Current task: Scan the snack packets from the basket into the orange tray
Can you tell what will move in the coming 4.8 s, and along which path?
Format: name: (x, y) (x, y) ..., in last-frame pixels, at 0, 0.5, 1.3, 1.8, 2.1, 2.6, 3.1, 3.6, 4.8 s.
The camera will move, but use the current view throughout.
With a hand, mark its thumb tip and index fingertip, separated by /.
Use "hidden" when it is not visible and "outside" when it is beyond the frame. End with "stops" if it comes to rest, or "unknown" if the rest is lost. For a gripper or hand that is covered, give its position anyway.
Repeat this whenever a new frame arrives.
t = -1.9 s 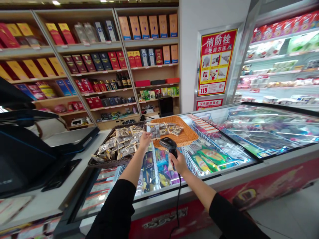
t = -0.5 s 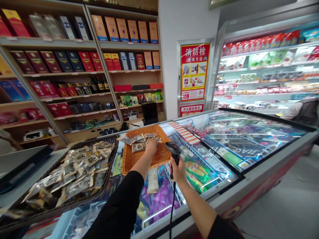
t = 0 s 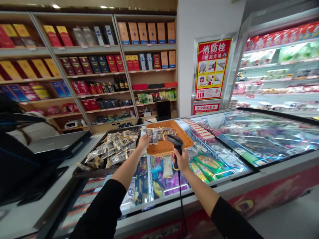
black corded barcode scanner: (177, 146) (161, 154) (164, 154) (183, 145) (183, 144) (182, 143) (161, 152) (160, 152) (179, 145)
small clear snack packet: (160, 137) (160, 137) (160, 137) (160, 137) (159, 135) (156, 133) (145, 138) (147, 138) hidden
left hand: (153, 136)/(153, 137) (148, 139)/(147, 137) (127, 147)/(123, 140) (155, 141)/(157, 135) (158, 140)/(160, 136) (155, 133)/(156, 135) (146, 138)/(146, 137) (147, 138)/(147, 136) (148, 139)/(148, 132)
right hand: (174, 148)/(176, 153) (159, 161)/(160, 162) (162, 160)/(163, 164) (180, 146)/(182, 152) (180, 146)/(181, 151) (180, 146)/(181, 150) (160, 158)/(161, 160) (159, 160)/(160, 161) (176, 147)/(178, 152)

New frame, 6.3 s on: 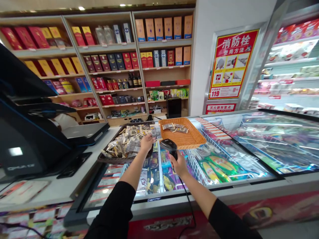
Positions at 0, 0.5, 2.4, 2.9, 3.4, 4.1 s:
black corded barcode scanner: (170, 148) (171, 147) (198, 137) (199, 141) (178, 147) (175, 149)
small clear snack packet: hidden hidden hidden (172, 134) (159, 131) (161, 133)
right hand: (170, 155)/(170, 156) (170, 155)/(170, 157) (196, 140)/(195, 144) (195, 144)/(195, 148) (177, 153)/(177, 156) (175, 156)/(175, 156)

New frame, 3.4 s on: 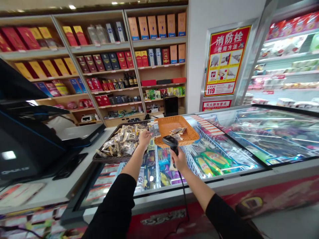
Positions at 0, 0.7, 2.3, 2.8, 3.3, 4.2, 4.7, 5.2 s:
black corded barcode scanner: (172, 145) (169, 147) (181, 144) (177, 146) (177, 147) (190, 144) (189, 143) (177, 144)
small clear snack packet: hidden hidden hidden hidden hidden hidden (175, 131) (164, 132)
left hand: (153, 134)/(151, 134) (155, 135)/(154, 136) (159, 134)/(161, 133) (160, 139)/(161, 138) (160, 140)/(162, 139) (161, 133)/(163, 132) (177, 139)/(176, 135) unknown
right hand: (171, 150)/(171, 153) (169, 153)/(169, 154) (179, 147)/(179, 151) (176, 149)/(176, 152) (175, 149)/(175, 152) (187, 146)/(186, 150) (188, 145)/(187, 149) (175, 150)/(175, 153)

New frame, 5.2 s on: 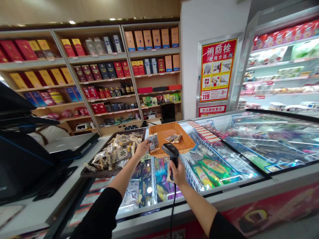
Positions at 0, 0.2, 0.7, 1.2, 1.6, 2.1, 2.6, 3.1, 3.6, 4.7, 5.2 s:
black corded barcode scanner: (172, 155) (171, 156) (171, 156) (173, 156) (181, 153) (188, 147) (188, 148) (171, 155) (170, 156) (175, 154) (194, 146)
small clear snack packet: (160, 141) (153, 141) (156, 142) hidden hidden hidden hidden hidden hidden hidden hidden
small clear snack packet: (171, 138) (171, 138) (171, 138) (171, 138) (171, 138) (168, 136) (165, 135) (159, 142) (161, 142) hidden hidden
right hand: (170, 161)/(171, 164) (169, 162)/(170, 165) (169, 163)/(169, 164) (171, 161)/(172, 164) (179, 154)/(179, 159) (187, 149)/(186, 154) (185, 150)/(186, 154) (168, 160)/(169, 163) (168, 161)/(168, 164) (174, 157)/(175, 160) (192, 148)/(193, 152)

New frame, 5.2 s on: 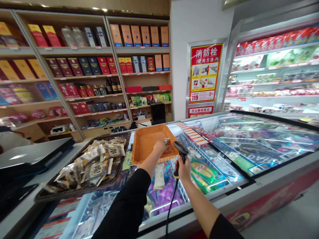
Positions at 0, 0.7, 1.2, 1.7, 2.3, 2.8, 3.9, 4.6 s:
black corded barcode scanner: (181, 153) (172, 155) (149, 165) (149, 166) (152, 166) hidden (149, 167) (153, 169)
small clear snack packet: (166, 141) (144, 140) (139, 147) (140, 148) (114, 144) hidden hidden hidden
left hand: (169, 147)/(166, 144) (141, 147)/(142, 146) (135, 155)/(132, 156) (136, 156)/(133, 158) (101, 158)/(105, 147) (102, 172)/(92, 158) (106, 137)/(105, 140) (129, 188)/(134, 179)
right hand: (179, 155)/(180, 159) (168, 159)/(170, 162) (145, 171)/(146, 175) (146, 172)/(146, 176) (150, 172)/(150, 174) unknown

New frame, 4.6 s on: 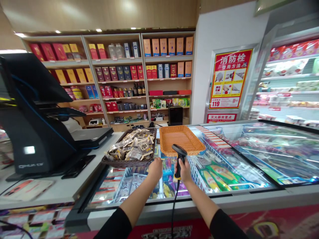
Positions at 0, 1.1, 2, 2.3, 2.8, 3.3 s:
black corded barcode scanner: (180, 155) (176, 154) (191, 152) (194, 152) (186, 153) (185, 153)
small clear snack packet: hidden (159, 142) (178, 134) (184, 145) (178, 148) (178, 148)
left hand: (158, 168)/(161, 163) (158, 144)/(157, 144) (170, 137)/(174, 133) (179, 145)/(178, 142) (154, 148)/(142, 142) (142, 139)/(141, 141)
right hand: (179, 158)/(179, 161) (176, 161)/(174, 165) (194, 153)/(188, 157) (197, 154)/(190, 157) (189, 154)/(183, 160) (187, 155)/(182, 160)

